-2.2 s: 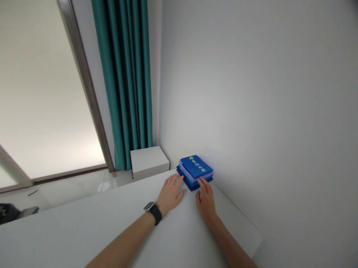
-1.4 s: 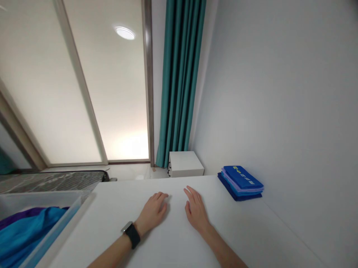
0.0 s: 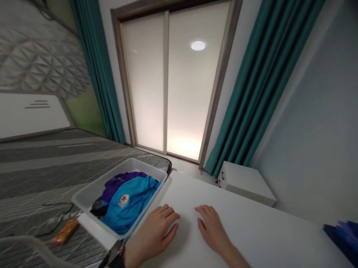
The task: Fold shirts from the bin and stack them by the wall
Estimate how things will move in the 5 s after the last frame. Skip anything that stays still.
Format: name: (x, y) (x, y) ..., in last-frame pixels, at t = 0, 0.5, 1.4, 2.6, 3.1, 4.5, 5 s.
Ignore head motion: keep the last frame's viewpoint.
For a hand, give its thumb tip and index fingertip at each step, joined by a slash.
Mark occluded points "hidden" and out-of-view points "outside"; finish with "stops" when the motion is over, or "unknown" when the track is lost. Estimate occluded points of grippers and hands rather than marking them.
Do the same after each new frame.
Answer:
turquoise T-shirt: (130, 202) (130, 202) (139, 184) (213, 212) (211, 220) (207, 219) (213, 223)
left hand: (176, 225)/(180, 223) (110, 215)/(114, 217) (124, 207)/(119, 185) (198, 214)/(202, 202) (187, 199)/(187, 187) (205, 221)/(210, 222) unknown
right hand: (202, 219)/(195, 210) (138, 199)/(131, 197) (161, 157)/(159, 154) (216, 216)/(209, 211) (246, 227)/(246, 211) (227, 241)/(234, 216) (242, 251)/(232, 231)

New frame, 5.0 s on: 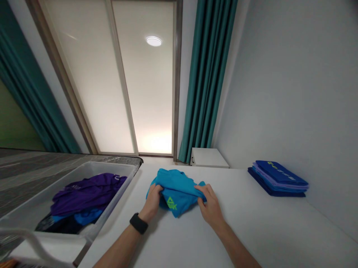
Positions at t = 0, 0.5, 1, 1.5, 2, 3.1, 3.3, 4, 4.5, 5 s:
turquoise T-shirt: (177, 191) (180, 205) (185, 206) (185, 200) (182, 201) (203, 161) (191, 172) (184, 167) (187, 176) (187, 189)
right hand: (198, 200)/(191, 190) (193, 203)/(195, 182) (200, 192)/(199, 192) (202, 195)/(200, 186) (198, 198)/(203, 183) (229, 181)/(230, 175) (212, 187)/(210, 182) (206, 171)/(202, 166) (208, 184)/(204, 179) (221, 211)/(215, 208)

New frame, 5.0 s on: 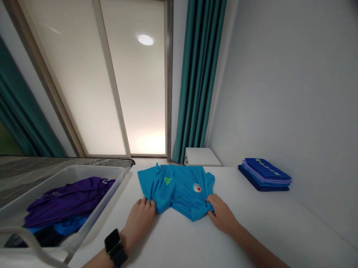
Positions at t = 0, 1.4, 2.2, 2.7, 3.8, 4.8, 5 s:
turquoise T-shirt: (179, 189) (187, 204) (178, 206) (179, 210) (181, 204) (180, 207) (178, 208)
left hand: (149, 209)/(152, 208) (165, 195)/(165, 182) (153, 188)/(156, 182) (150, 185)/(150, 181) (161, 165)/(163, 165) (156, 176)/(157, 170) (147, 180)/(150, 173)

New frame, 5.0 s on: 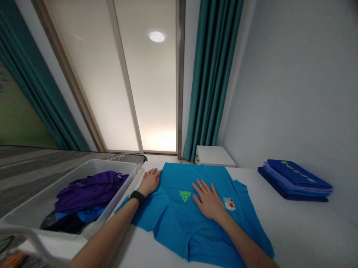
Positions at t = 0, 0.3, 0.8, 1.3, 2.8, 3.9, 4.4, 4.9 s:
turquoise T-shirt: (190, 208) (190, 211) (192, 210) (192, 210) (195, 206) stops
left hand: (159, 177)/(161, 170) (163, 184)/(167, 177) (175, 173)/(173, 165) (174, 176)/(171, 168) (206, 181)/(207, 175) (207, 181)/(208, 176) (206, 181)/(206, 173) (207, 181)/(206, 173)
right hand: (193, 196)/(193, 184) (192, 200)/(193, 186) (192, 202)/(192, 189) (204, 197)/(202, 186) (238, 186)/(237, 180) (235, 163)/(234, 163) (241, 180)/(239, 176) (247, 182)/(241, 176)

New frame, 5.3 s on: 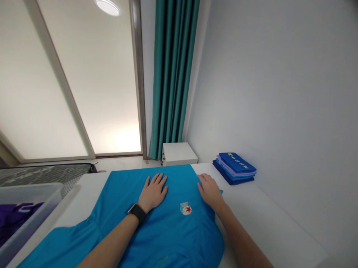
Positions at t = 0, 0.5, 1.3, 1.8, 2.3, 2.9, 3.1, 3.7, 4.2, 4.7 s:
right hand: (198, 183)/(196, 176) (190, 189)/(191, 179) (194, 188)/(196, 178) (187, 192)/(188, 181) (182, 196)/(183, 184) (174, 207)/(176, 190) (175, 210)/(177, 193) (176, 212)/(178, 194) (186, 201)/(187, 189) (190, 201)/(191, 189)

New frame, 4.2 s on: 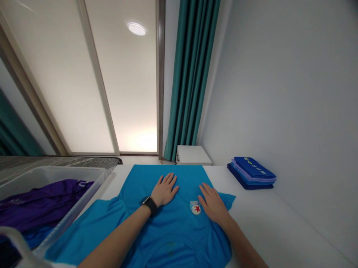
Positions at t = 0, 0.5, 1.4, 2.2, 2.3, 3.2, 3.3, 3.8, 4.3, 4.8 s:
left hand: (179, 187)/(177, 177) (179, 189)/(178, 178) (202, 198)/(202, 187) stops
right hand: (199, 196)/(200, 186) (203, 197)/(204, 187) (225, 194)/(227, 199) (233, 190)/(232, 196) (226, 193)/(225, 196) (235, 187)/(234, 186) (235, 188)/(234, 187) (227, 193)/(225, 186) (222, 205)/(227, 193) (224, 208)/(231, 197)

